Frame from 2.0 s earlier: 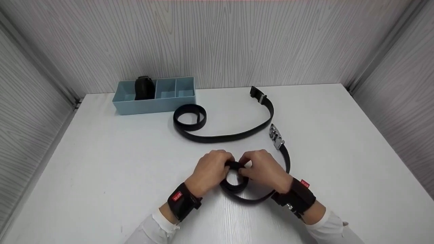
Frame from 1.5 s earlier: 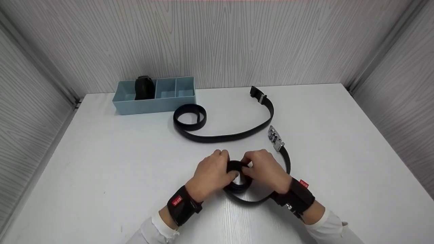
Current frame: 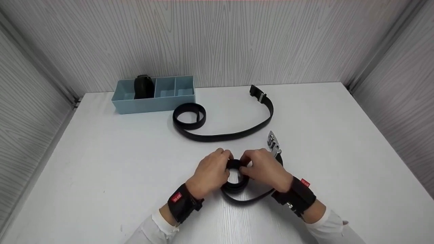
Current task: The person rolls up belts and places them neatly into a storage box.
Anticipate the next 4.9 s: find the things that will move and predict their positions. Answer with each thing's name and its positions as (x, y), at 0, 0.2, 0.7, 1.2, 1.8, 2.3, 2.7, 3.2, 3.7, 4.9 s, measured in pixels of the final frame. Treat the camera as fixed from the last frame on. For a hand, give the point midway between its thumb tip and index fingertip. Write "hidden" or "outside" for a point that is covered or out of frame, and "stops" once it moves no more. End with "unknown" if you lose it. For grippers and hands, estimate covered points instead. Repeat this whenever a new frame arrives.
black belt with silver buckle: (235, 188) (235, 188) (235, 189) (237, 188) (234, 189) (238, 187) (234, 187) (234, 186) (233, 176) (232, 175)
left hand: (226, 163) (226, 163) (225, 166) (227, 166) (228, 162) (228, 165) (225, 162) (228, 160) (221, 154) (219, 154)
right hand: (238, 164) (239, 165) (237, 166) (241, 164) (237, 164) (241, 162) (239, 163) (237, 163) (236, 156) (234, 154)

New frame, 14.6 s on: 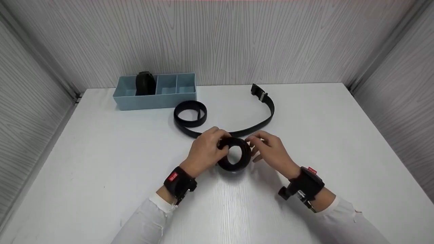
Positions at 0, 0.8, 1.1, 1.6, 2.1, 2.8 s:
black belt with silver buckle: (235, 161) (237, 154) (234, 147) (232, 140) (232, 137) (182, 86)
left hand: (226, 139) (233, 136) (224, 125) (227, 129) (230, 128) (179, 74)
right hand: (245, 137) (233, 136) (236, 132) (234, 125) (233, 124) (261, 118)

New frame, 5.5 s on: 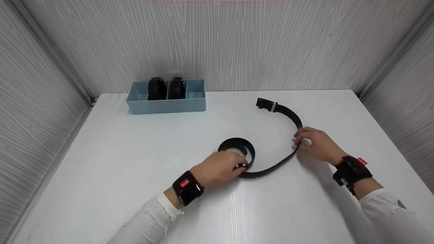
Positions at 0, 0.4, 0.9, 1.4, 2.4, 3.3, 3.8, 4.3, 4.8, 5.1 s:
black belt with dark buckle: (254, 174) (254, 182) (248, 185) (246, 187) (237, 196) (229, 206) (234, 194) (237, 183) stops
left hand: (241, 165) (242, 156) (237, 152) (233, 157) (236, 158) (222, 153) (217, 152) (224, 159) (228, 159) (228, 159)
right hand: (294, 141) (275, 144) (250, 150) (249, 157) (241, 164) (237, 173) (253, 187) (256, 158) (244, 152) (245, 155)

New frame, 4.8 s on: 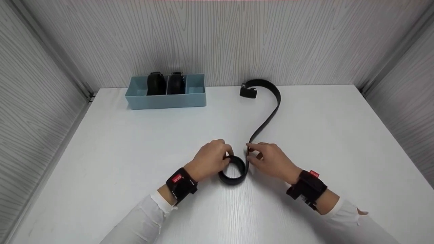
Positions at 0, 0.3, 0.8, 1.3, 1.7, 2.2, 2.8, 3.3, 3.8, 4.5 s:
black belt with dark buckle: (238, 180) (238, 181) (240, 180) (243, 181) (243, 184) (253, 186) (258, 184) (255, 185) (251, 183) (250, 184)
left hand: (228, 155) (228, 155) (227, 156) (233, 158) (235, 161) (246, 157) (248, 157) (249, 158) (239, 161) (239, 160)
right hand: (244, 148) (245, 151) (250, 153) (245, 156) (244, 165) (254, 165) (259, 162) (256, 161) (255, 160) (252, 161)

